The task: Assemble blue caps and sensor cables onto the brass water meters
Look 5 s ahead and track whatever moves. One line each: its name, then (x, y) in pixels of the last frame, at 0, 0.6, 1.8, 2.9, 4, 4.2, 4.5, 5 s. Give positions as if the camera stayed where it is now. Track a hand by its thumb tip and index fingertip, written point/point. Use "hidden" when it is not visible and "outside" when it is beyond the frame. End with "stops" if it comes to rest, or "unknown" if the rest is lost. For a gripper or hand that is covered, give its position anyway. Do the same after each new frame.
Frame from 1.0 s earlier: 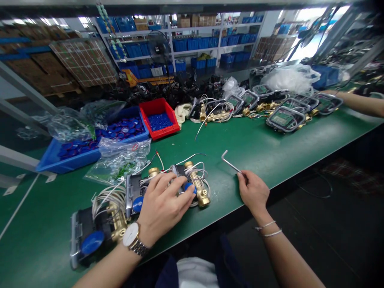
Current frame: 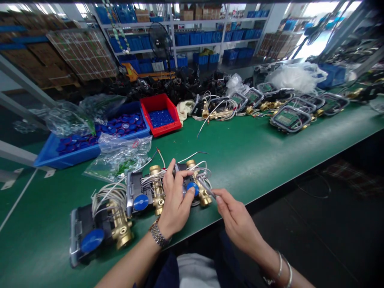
L-shaped metal hex key: (209, 191) (212, 188) (209, 182) hidden hidden hidden (153, 166) (153, 166)
brass water meter with blue cap and coiled cable: (101, 228) (101, 228) (101, 228) (101, 228) (94, 233) (90, 234) (56, 251) (24, 275)
green seal wire with small tag: hidden hidden hidden hidden (142, 167) (137, 163) (84, 199) (60, 226)
right hand: (217, 199)/(207, 194) (219, 205)/(209, 186) (221, 192)/(215, 185) (195, 151)/(197, 146) (142, 172)/(143, 168) (138, 167)/(141, 166) (88, 208)/(89, 211) (52, 237)/(72, 232)

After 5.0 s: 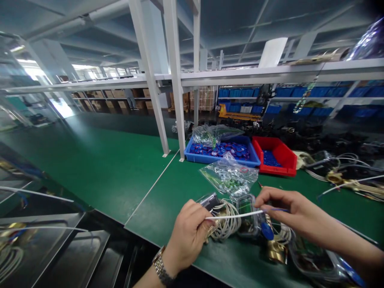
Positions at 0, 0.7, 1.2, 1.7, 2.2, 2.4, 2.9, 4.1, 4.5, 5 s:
brass water meter with blue cap and coiled cable: (213, 216) (212, 215) (214, 217) (207, 221) (210, 220) (210, 219) (210, 218) (210, 221) (211, 221) (208, 217)
green seal wire with small tag: (257, 205) (248, 232) (273, 193) (236, 189) (212, 187) (211, 188) (211, 189) (216, 192) (225, 211) (228, 212)
left hand: (214, 221)/(215, 228) (248, 236)/(241, 240) (214, 225)/(205, 197) (198, 212)/(205, 198) (216, 224)/(207, 200) (216, 223)/(207, 200) (215, 223)/(207, 200) (207, 211)/(211, 216) (210, 217)/(211, 219) (212, 219)/(212, 222)
right hand: (258, 210)/(259, 214) (243, 225)/(254, 235) (278, 194)/(280, 201) (240, 187)/(240, 189) (213, 184)/(211, 186) (212, 184)/(210, 186) (213, 183)/(210, 185) (220, 191)/(218, 192) (236, 206)/(229, 208) (233, 213)/(227, 205)

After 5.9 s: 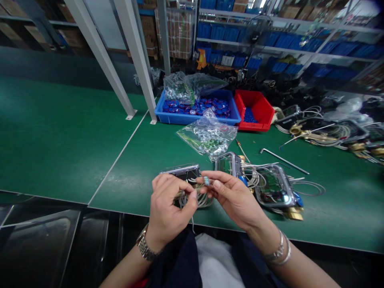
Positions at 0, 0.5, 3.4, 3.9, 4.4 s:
right hand: (211, 183)/(202, 174) (211, 183)/(202, 174) (190, 174)/(191, 172) (189, 171)/(193, 176) (186, 173)/(188, 169)

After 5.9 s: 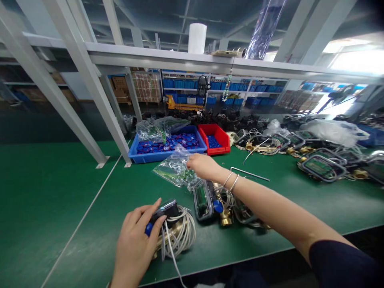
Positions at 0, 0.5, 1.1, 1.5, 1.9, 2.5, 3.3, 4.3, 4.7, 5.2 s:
brass water meter with blue cap and coiled cable: (169, 228) (169, 225) (164, 232) (164, 232) (164, 232) (162, 231) (162, 234) (157, 234) stops
green seal wire with small tag: hidden (193, 167) (171, 209) (151, 229) (149, 204) (150, 204) (139, 214) (166, 214) (164, 221) (162, 223)
left hand: (163, 218)/(160, 201) (160, 220)/(159, 204) (149, 236)/(157, 248) (143, 239)/(151, 253) (151, 237)/(134, 220) (154, 234)/(140, 216) (150, 231)/(141, 222) (155, 237)/(154, 235) (158, 236)/(159, 238) (157, 236)/(158, 240)
right hand: (189, 171)/(188, 172) (196, 172)/(197, 168) (184, 198)/(186, 201) (152, 227)/(155, 227) (150, 200)/(151, 202) (149, 199)/(149, 201) (144, 209)/(138, 210) (167, 212)/(163, 209) (166, 215)/(160, 216) (164, 220)/(158, 217)

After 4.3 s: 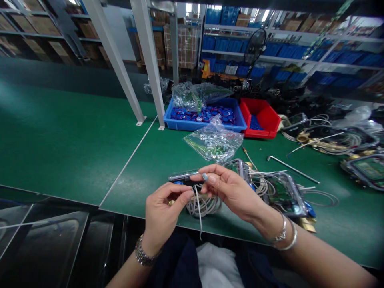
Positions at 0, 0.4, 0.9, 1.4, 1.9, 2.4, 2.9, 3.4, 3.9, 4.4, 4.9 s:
brass water meter with blue cap and coiled cable: (191, 192) (191, 192) (191, 192) (191, 192) (191, 192) (191, 192) (196, 195) (191, 203) stops
green seal wire with small tag: (203, 178) (201, 184) (199, 185) (197, 187) (197, 190) (202, 191) (198, 187) (194, 183) (191, 185) (191, 182) (187, 180)
left hand: (190, 194)/(188, 192) (193, 194)/(194, 196) (192, 194)/(193, 197) (192, 194)/(193, 198) (193, 196)/(194, 199) (195, 200)/(202, 185) (195, 194)/(202, 189) (190, 186)/(197, 184) (188, 185)/(195, 182) (188, 179)/(192, 180) (186, 179)/(191, 181)
right hand: (207, 177)/(201, 173) (207, 179)/(197, 178) (204, 183)/(196, 179) (201, 186)/(193, 181) (196, 198)/(193, 186) (197, 200)/(198, 178) (204, 196)/(202, 196) (201, 181)/(199, 188) (197, 183)/(192, 187) (197, 176)/(196, 183) (193, 177)/(190, 181)

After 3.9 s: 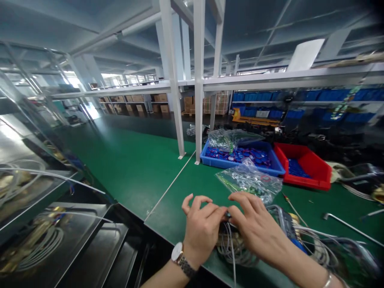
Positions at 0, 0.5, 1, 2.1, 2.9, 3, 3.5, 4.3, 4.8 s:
brass water meter with blue cap and coiled cable: (228, 236) (228, 237) (227, 235) (229, 231) (230, 221) (230, 221) (232, 221) (246, 224) (246, 224)
green seal wire with small tag: (227, 214) (227, 212) (223, 210) (218, 209) hidden hidden hidden hidden hidden
green seal wire with small tag: hidden hidden hidden hidden hidden hidden (261, 183) (330, 205) (356, 242)
left hand: (225, 212)/(231, 212) (224, 208)/(228, 210) (223, 208)/(226, 211) (218, 209)/(221, 214) (224, 213)/(220, 200) (224, 212)/(219, 199) (226, 212)/(220, 200) (309, 248)/(305, 222) (277, 232)/(294, 216)
right hand: (233, 214)/(228, 217) (233, 208)/(231, 215) (228, 208)/(225, 212) (222, 209)/(222, 212) (269, 187)/(264, 189) (269, 191)/(263, 191) (262, 190)/(262, 189) (323, 192)/(328, 199) (366, 241)/(367, 248)

